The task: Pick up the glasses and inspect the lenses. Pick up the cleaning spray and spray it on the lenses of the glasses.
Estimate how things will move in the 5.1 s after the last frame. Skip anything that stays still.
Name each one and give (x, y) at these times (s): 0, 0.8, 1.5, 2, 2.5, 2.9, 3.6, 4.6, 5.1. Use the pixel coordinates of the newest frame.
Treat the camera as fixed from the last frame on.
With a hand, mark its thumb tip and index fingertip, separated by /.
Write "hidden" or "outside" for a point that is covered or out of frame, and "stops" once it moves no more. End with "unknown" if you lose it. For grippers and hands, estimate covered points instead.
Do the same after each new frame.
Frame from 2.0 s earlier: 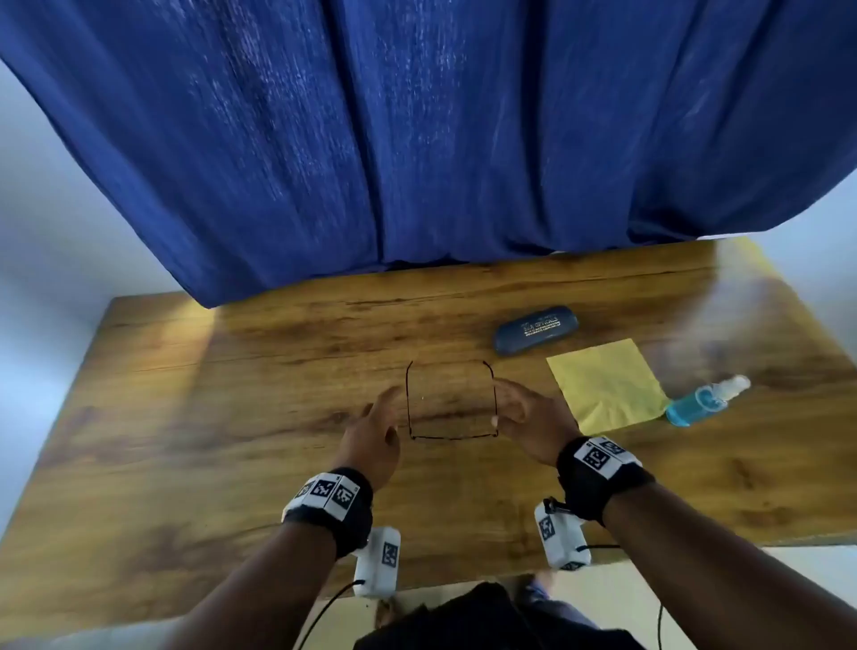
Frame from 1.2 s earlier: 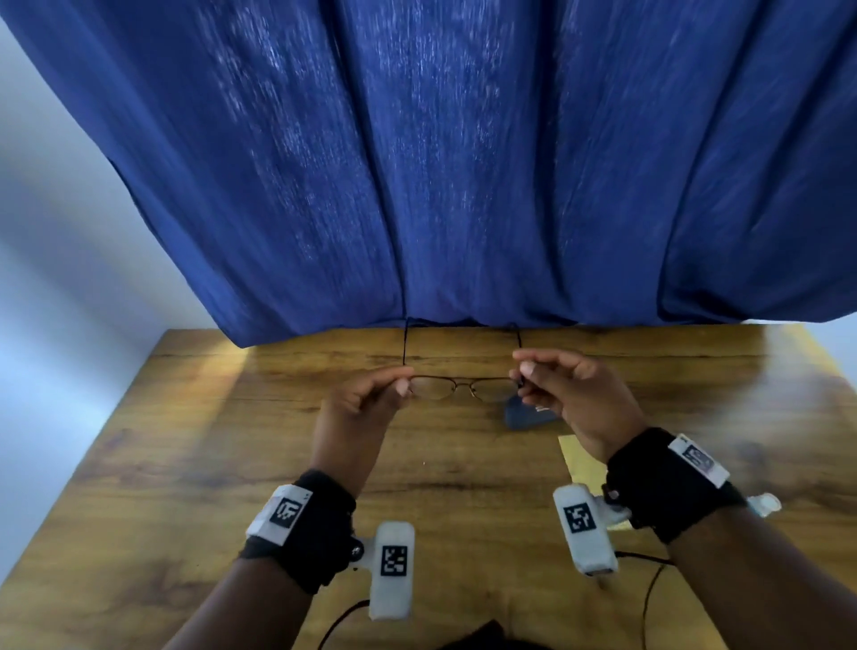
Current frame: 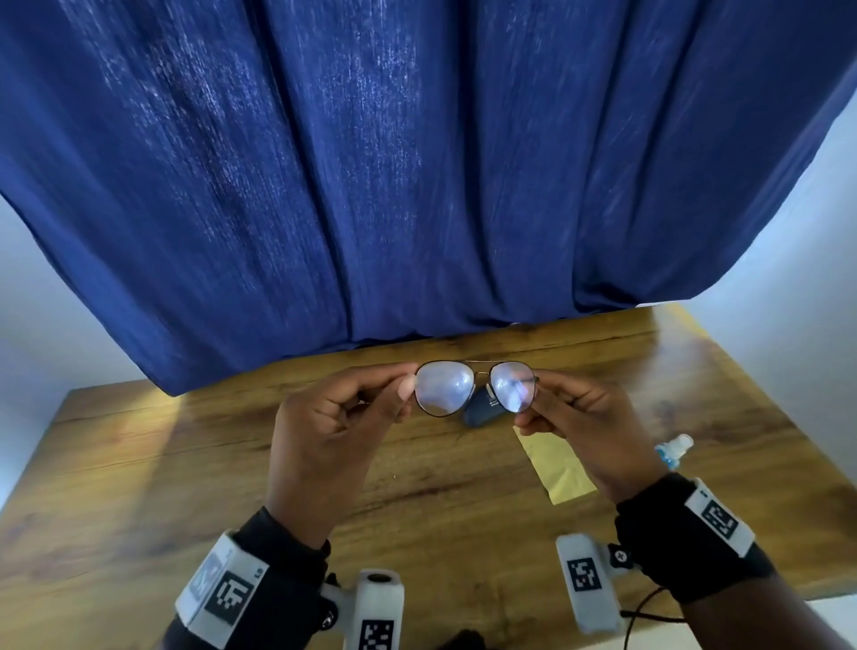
thin metal-framed glasses: (479, 385) (562, 331) (479, 365) (466, 417) (497, 450) (471, 442) (452, 469) (407, 476) (407, 476)
blue spray bottle: (668, 454) (668, 454) (668, 454) (668, 454) (668, 454) (668, 454) (638, 450) (428, 466) (454, 460)
small clear bottle cap: (684, 442) (684, 442) (684, 442) (684, 442) (684, 442) (684, 442) (649, 427) (109, 319) (289, 521)
left hand: (403, 387)/(408, 367) (481, 370)/(477, 354) (404, 372)/(395, 358) (412, 401)/(414, 423) (483, 444)/(490, 451) (459, 441)/(464, 446) (455, 472)/(443, 467) (93, 310)/(116, 305) (310, 530)/(307, 516)
right hand: (527, 387)/(515, 377) (618, 337)/(616, 322) (553, 360)/(546, 347) (525, 396)/(508, 402) (512, 396)/(502, 403) (589, 471)/(591, 482) (621, 459)/(627, 442) (399, 469)/(428, 480) (422, 459)/(449, 473)

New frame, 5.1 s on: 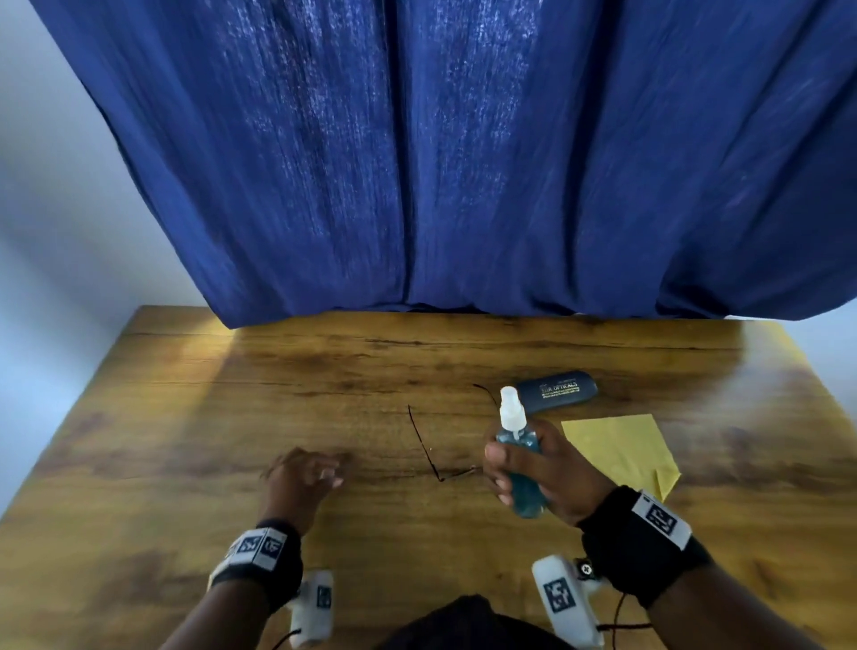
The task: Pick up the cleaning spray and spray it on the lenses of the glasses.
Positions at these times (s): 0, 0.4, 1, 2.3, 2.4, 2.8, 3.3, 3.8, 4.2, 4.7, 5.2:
thin metal-framed glasses: (462, 470) (462, 470) (543, 446) (435, 424) (417, 433) (429, 421) (512, 398) (496, 365) (459, 359) (455, 363) (479, 411)
blue spray bottle: (521, 462) (594, 437) (668, 445) (562, 463) (545, 403) (601, 364) (690, 373) (624, 408) (580, 426) (612, 420) (633, 454)
left hand: (343, 484)/(342, 470) (356, 470)/(341, 436) (486, 465)/(482, 454) (417, 380)/(435, 390) (415, 380)/(434, 396) (422, 368)/(443, 384) (445, 364)/(468, 374) (431, 350)/(453, 351) (409, 344)/(429, 341) (410, 350)/(431, 352) (449, 414)/(452, 404)
right hand: (478, 448)/(503, 468) (580, 393)/(546, 400) (656, 404)/(613, 405) (514, 414)/(521, 326) (504, 396)/(507, 320) (565, 352)/(577, 281) (652, 339)/(695, 267) (562, 417)/(561, 319) (531, 431)/(519, 357) (561, 426)/(572, 341) (589, 452)/(613, 368)

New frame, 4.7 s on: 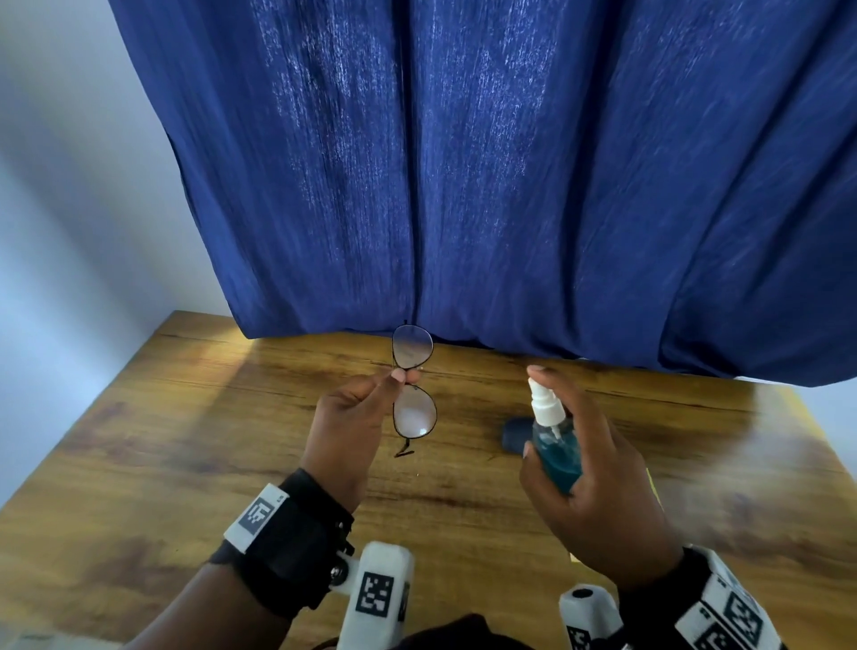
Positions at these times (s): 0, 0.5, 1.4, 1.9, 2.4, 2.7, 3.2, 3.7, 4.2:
thin metal-framed glasses: (414, 378) (431, 426) (410, 405) (399, 388) (397, 387) (381, 413) (350, 447) (384, 433) (384, 433)
blue spray bottle: (557, 449) (589, 491) (517, 383) (526, 384) (513, 420) (573, 481) (499, 520) (488, 509) (468, 485)
small clear bottle cap: (309, 498) (309, 498) (309, 498) (309, 498) (309, 498) (309, 498) (309, 498) (309, 498) (324, 468)
left hand: (393, 370)/(414, 373) (422, 433)/(427, 424) (380, 392)/(384, 403) (376, 372)/(373, 388) (371, 375)/(370, 392) (357, 408)/(357, 420) (332, 450)/(345, 448) (318, 466)/(317, 443) (333, 477)/(335, 460)
right hand: (521, 455)/(532, 373) (555, 487)/(580, 407) (488, 390)/(463, 312) (494, 382)/(483, 308) (483, 434)/(470, 357) (550, 449)/(552, 412) (474, 514)/(474, 491) (465, 502)/(464, 471) (442, 477)/(437, 438)

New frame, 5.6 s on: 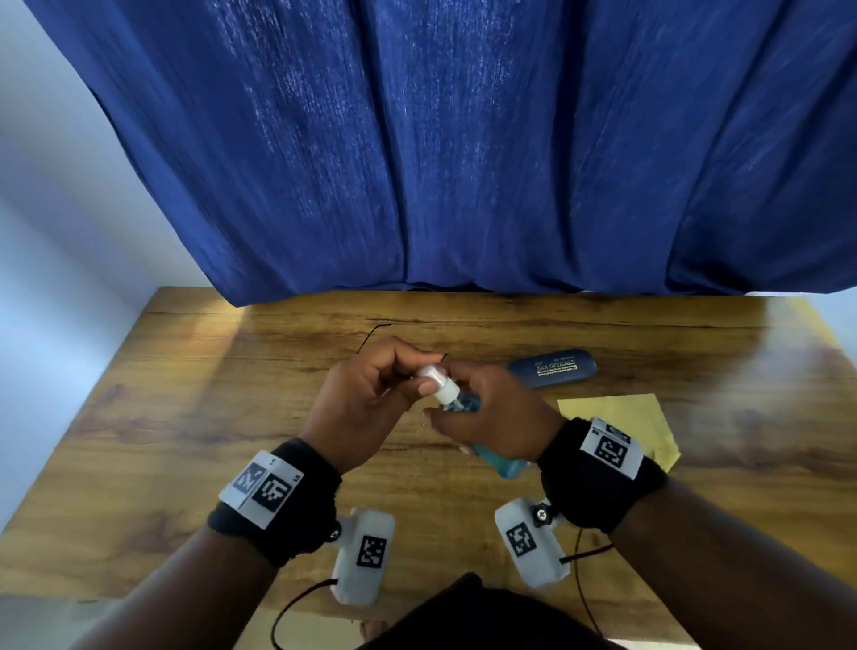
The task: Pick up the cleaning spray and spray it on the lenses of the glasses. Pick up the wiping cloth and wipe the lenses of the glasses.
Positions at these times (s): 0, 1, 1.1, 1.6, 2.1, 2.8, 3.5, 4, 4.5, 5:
thin metal-framed glasses: (374, 335) (374, 335) (374, 335) (374, 335) (385, 377) (372, 321) (394, 354) (333, 366) (354, 357) (383, 349)
blue spray bottle: (475, 423) (682, 495) (676, 498) stops
small clear bottle cap: (430, 375) (709, 477) (698, 484) (709, 490) (709, 490) (709, 490) (709, 490) (709, 490) hidden hidden
yellow wiping cloth: (625, 422) (625, 422) (625, 422) (625, 422) (625, 422) (556, 416) (516, 378) (502, 403) (518, 370) (514, 337)
left hand: (433, 381)/(435, 362) (490, 435)/(501, 424) (486, 432)/(497, 422) (441, 401)/(428, 407) (366, 396)/(378, 389) (377, 332)/(381, 339) (397, 341)/(413, 351) (360, 347)/(376, 357) (382, 343)/(398, 357) (391, 339)/(407, 352)
right hand: (425, 415)/(416, 384) (658, 491)/(674, 477) (651, 496)/(666, 482) (687, 470)/(727, 431) (576, 410)/(577, 390) (564, 403)/(565, 406) (543, 312)/(516, 309) (503, 335)/(484, 340) (521, 328)/(509, 322) (557, 325)/(542, 319)

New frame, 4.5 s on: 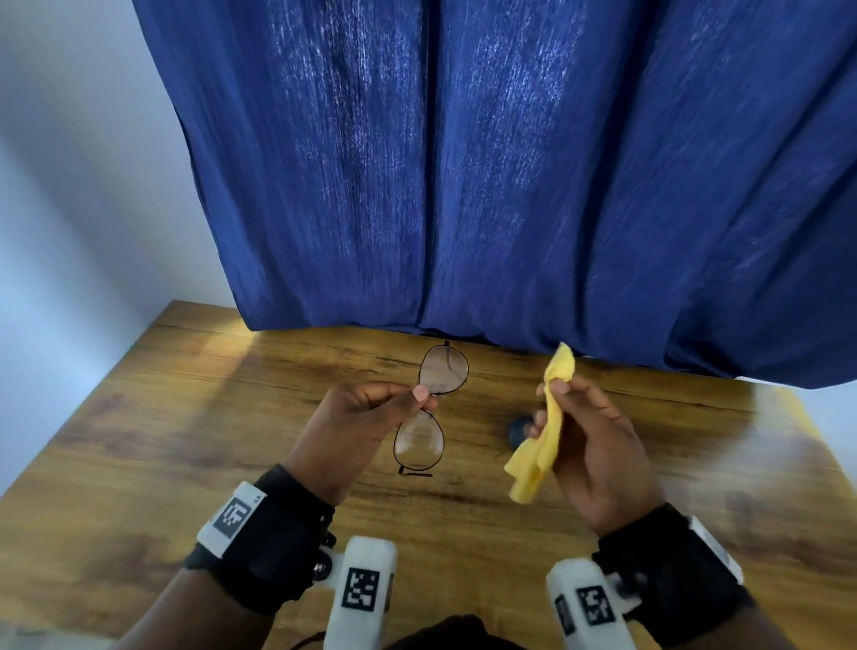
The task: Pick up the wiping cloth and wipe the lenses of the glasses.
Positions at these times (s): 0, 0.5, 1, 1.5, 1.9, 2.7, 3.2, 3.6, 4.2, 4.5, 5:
thin metal-framed glasses: (430, 403) (438, 402) (424, 399) (420, 394) (408, 396) (426, 408) (444, 424) (449, 439) (471, 438) (481, 439) (460, 433)
yellow wiping cloth: (542, 429) (535, 395) (556, 457) (541, 412) (498, 437) (551, 437) (513, 430) (533, 431) (556, 432) (542, 454) (547, 432)
left hand: (417, 387)/(429, 402) (425, 383)/(438, 398) (412, 385)/(424, 398) (410, 378)/(422, 391) (399, 382)/(409, 394) (415, 392)/(428, 401) (431, 403)/(449, 417) (438, 417)/(453, 438) (455, 415)/(470, 440) (469, 413)/(481, 440) (454, 410)/(462, 439)
right hand: (550, 388)/(537, 381) (578, 389)/(564, 382) (553, 379)/(541, 384) (553, 417)/(538, 411) (521, 418)/(516, 403) (520, 428)/(532, 441) (505, 446)/(499, 422) (527, 451)/(528, 434) (552, 448)/(554, 438) (546, 455)/(554, 446) (536, 442)/(546, 439)

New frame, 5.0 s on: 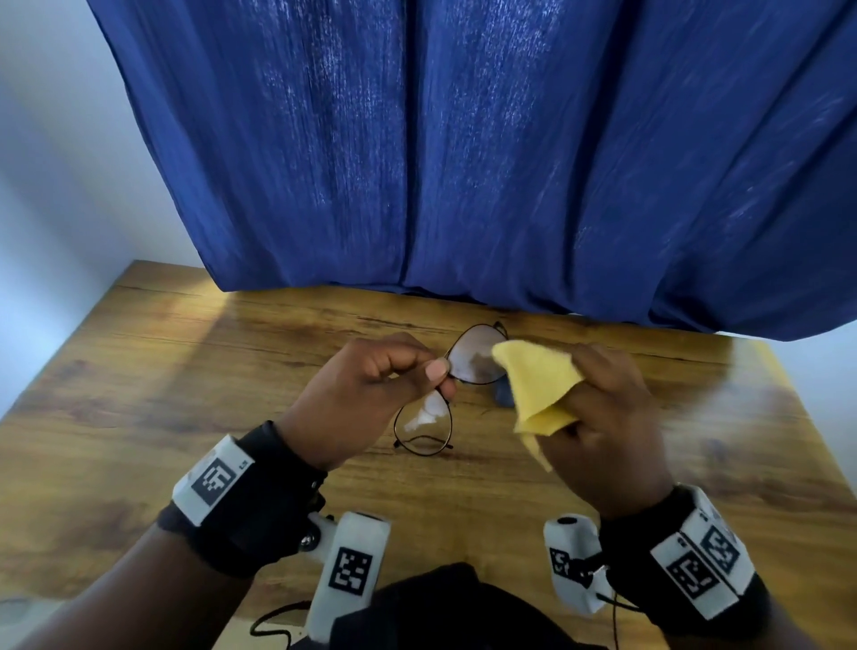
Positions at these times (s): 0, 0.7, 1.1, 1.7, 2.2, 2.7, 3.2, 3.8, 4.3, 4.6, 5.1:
thin metal-framed glasses: (450, 387) (465, 408) (485, 412) (438, 413) (404, 389) (459, 369) (524, 381) (480, 381) (407, 372) (396, 370) (433, 367)
yellow wiping cloth: (538, 386) (565, 391) (585, 400) (518, 391) (500, 396) (524, 359) (576, 371) (554, 393) (482, 396) (462, 399) (521, 368)
left hand: (443, 364)/(452, 394) (464, 387)/(472, 415) (486, 389)/(491, 419) (442, 391)/(444, 420) (411, 363)/(410, 392) (458, 347)/(463, 375) (521, 360)/(530, 392) (476, 358)/(489, 392) (399, 347)/(410, 379) (388, 343)/(401, 373) (427, 343)/(437, 373)
right hand: (527, 396)/(537, 393) (545, 391)/(544, 384) (559, 395)/(558, 386) (509, 396)/(519, 400) (483, 409)/(509, 413) (525, 385)/(518, 382) (584, 397)/(566, 393) (565, 426)/(548, 419) (494, 423)/(485, 408) (470, 417)/(469, 405) (517, 388)/(516, 388)

